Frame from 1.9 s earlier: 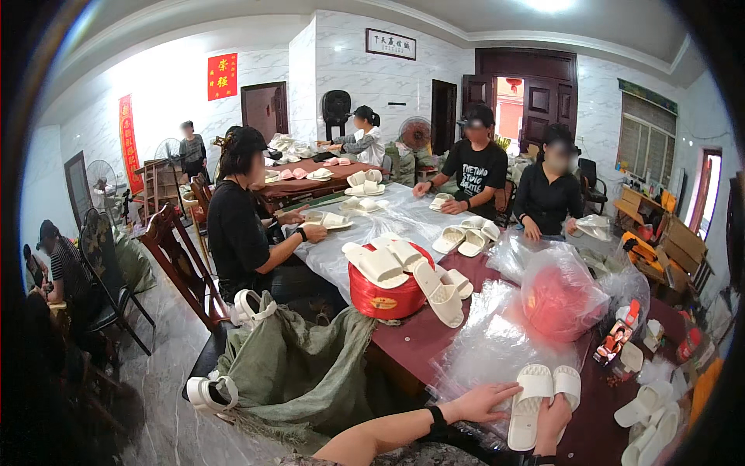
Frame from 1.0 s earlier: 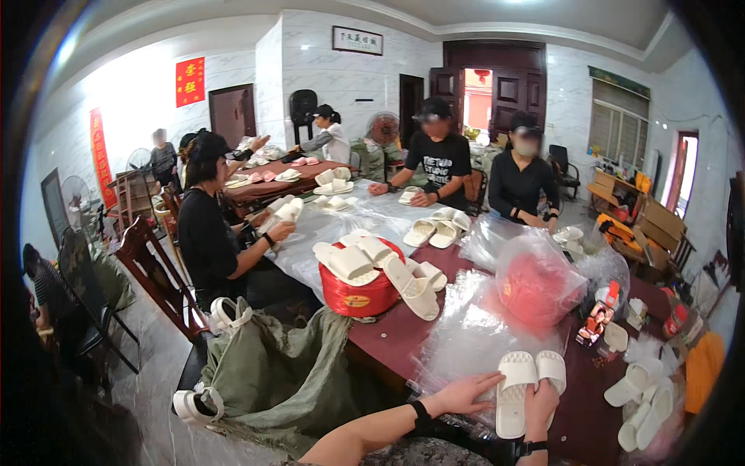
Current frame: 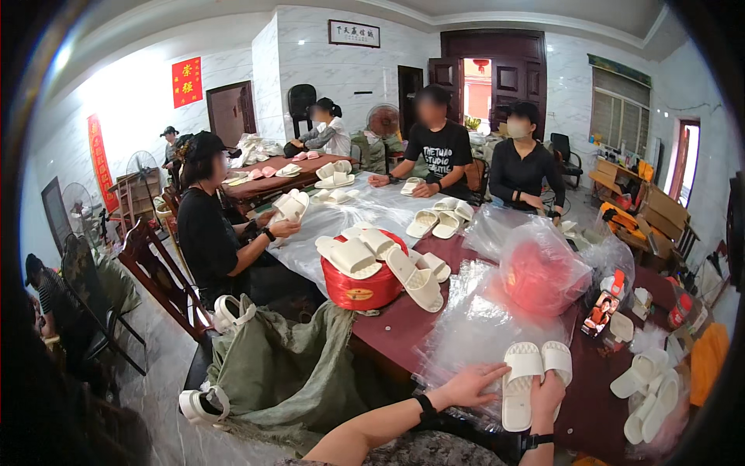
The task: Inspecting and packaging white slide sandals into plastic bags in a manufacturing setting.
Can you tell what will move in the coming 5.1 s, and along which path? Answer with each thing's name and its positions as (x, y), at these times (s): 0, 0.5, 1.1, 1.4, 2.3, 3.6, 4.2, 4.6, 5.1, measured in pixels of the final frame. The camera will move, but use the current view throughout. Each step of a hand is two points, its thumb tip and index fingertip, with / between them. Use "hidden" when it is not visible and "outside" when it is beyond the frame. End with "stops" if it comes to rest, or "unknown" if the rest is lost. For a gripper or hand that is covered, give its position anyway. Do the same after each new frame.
pair of white slide sandals: (533, 380) (533, 380) (533, 380) (533, 380) (533, 380) (599, 408) (546, 411) (512, 404) (521, 402)
clear plastic bag: hidden hidden hidden hidden hidden (502, 350) (503, 343) (520, 344) (528, 343)
left hand: (496, 396)/(509, 365) (498, 397)/(510, 365) (496, 397)/(509, 365) (495, 397)/(510, 366) (495, 396)/(509, 366) (491, 403)/(505, 378) (483, 368)/(490, 358) (502, 337)/(501, 335) (502, 332)/(508, 328)
right hand: (538, 376)/(545, 378) (538, 376)/(546, 378) (537, 378)/(545, 379) (538, 376)/(544, 378) (537, 378)/(544, 378) (613, 399)/(616, 388) (560, 408)/(560, 395) (519, 405)/(528, 402) (535, 395)/(541, 392)

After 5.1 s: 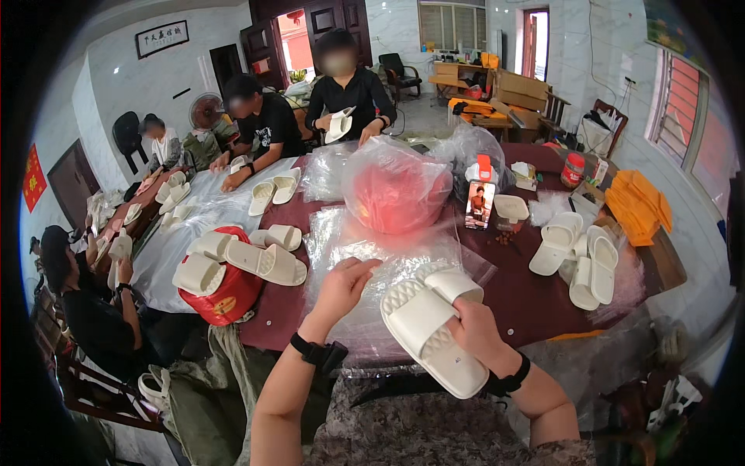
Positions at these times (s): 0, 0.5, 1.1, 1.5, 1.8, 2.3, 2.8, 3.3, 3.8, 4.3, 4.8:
pair of white slide sandals: (434, 331) (392, 313) (430, 321) (421, 343) (414, 346) (423, 302) (414, 315) (400, 294) (399, 280) (393, 275) (383, 288)
clear plastic bag: (405, 270) (394, 270) (386, 279) (405, 274) (406, 272) (405, 282) (390, 296) (366, 285) (357, 292) (365, 293) (383, 295)
left hand: (370, 273)/(375, 266) (404, 329)/(404, 298) (373, 303)/(375, 293) (381, 281)/(380, 279) (375, 271)/(376, 268) (384, 287)/(391, 280) (380, 314)/(387, 296) (402, 314)/(410, 293) (395, 355)/(401, 331) (385, 355)/(387, 323) (357, 360)/(334, 325)
right hand: (445, 317)/(451, 312) (404, 296)/(404, 287) (442, 320)/(449, 317) (425, 343)/(431, 335) (419, 340)/(425, 330) (417, 288)/(428, 289) (406, 298)/(415, 299) (407, 275)/(408, 278) (400, 274)/(410, 271) (387, 274)/(398, 264) (401, 328)/(400, 302)

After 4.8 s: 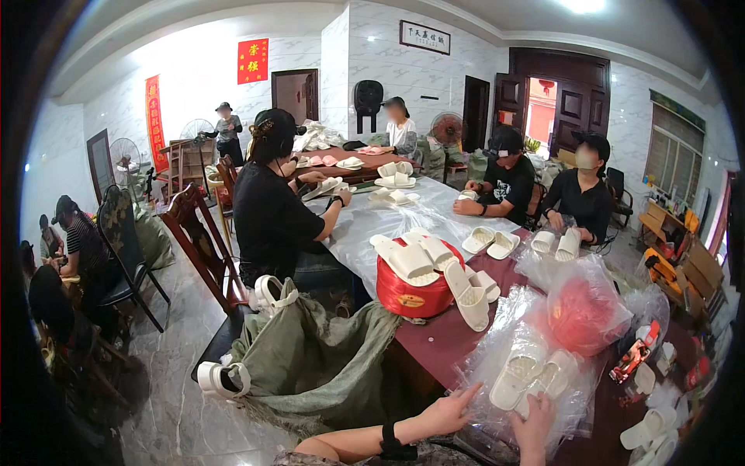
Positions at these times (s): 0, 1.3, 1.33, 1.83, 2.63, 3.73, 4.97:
pair of white slide sandals: (531, 380) (520, 377) (520, 377) (520, 376) (516, 379) (522, 378) (514, 385)
left hand: (469, 416)/(480, 379) (465, 395)/(464, 367) (463, 395)/(463, 367) (449, 412)/(457, 408) (478, 380)/(474, 369) unknown
right hand: (514, 418)/(531, 399) (552, 431)/(568, 417) (547, 435)/(562, 420) (540, 446)/(538, 444) (496, 414)/(508, 393) (525, 421)/(548, 398) (518, 422)/(530, 404)

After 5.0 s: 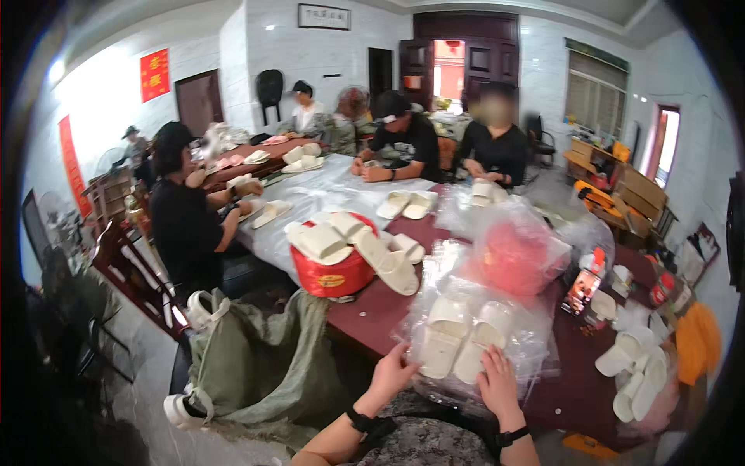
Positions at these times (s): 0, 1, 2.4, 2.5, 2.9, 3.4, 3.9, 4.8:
pair of white slide sandals: (463, 340) (465, 343) (436, 345) (432, 346) (353, 327) (264, 352) hidden hidden
clear plastic bag: (471, 343) (470, 342) (434, 339) (430, 339) (351, 328) (264, 352) hidden hidden
left hand: (425, 366)/(412, 346) (425, 358)/(425, 356) (411, 386)/(424, 375) (416, 387)/(424, 373) (341, 358)/(341, 340) (268, 376)/(257, 369) (281, 387)/(277, 391) (406, 273)/(398, 265)
right hand: (479, 375)/(486, 355) (478, 384)/(484, 360) (454, 378)/(473, 355) (453, 378)/(469, 358) (474, 370)/(486, 342) (488, 377)/(502, 354) stops

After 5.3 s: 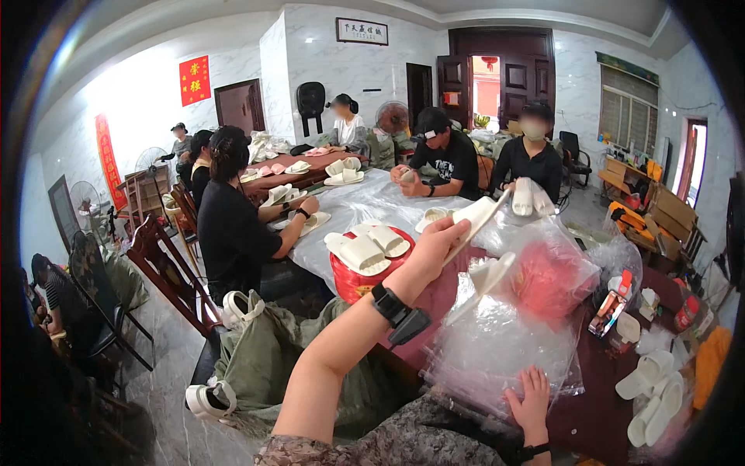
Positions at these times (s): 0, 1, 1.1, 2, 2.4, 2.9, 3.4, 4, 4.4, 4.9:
white slide sandal: (475, 224) (530, 346) (530, 346) (524, 349) stops
white slide sandal: (481, 285) (475, 379) (474, 377) (489, 358) (489, 359) (489, 359) (493, 359) (491, 357) (492, 359) (485, 358)
left hand: (466, 220)/(470, 219) (506, 369)/(518, 345) (487, 369)/(500, 339) (496, 351)/(488, 317) (480, 375)/(478, 333) (480, 368)/(478, 334) (482, 366)/(483, 333) (480, 365)/(481, 332) (479, 367)/(480, 337) (472, 367)/(474, 336)
right hand: (508, 393)/(524, 373) (502, 391)/(519, 372) (504, 391)/(520, 373) (506, 384)/(536, 364) (508, 386)/(535, 369) (510, 386)/(535, 371) (518, 387)/(540, 371) (517, 385)/(540, 369) stops

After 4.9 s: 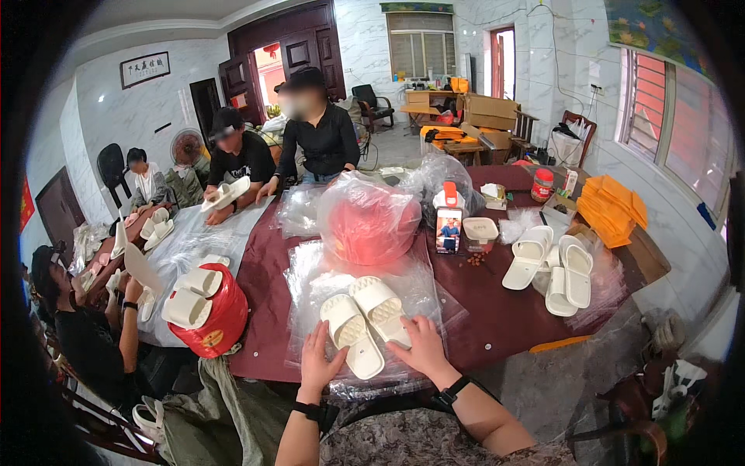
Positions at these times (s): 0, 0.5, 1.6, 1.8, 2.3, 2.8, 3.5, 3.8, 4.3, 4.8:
right hand: (389, 345)/(404, 319) (391, 346)/(403, 320) (397, 342)/(409, 317) (397, 343)/(409, 317) (396, 343)/(407, 318) (396, 343)/(407, 318) (395, 344)/(407, 318) (395, 344)/(406, 318) (402, 340)/(411, 315) (404, 338)/(412, 314)

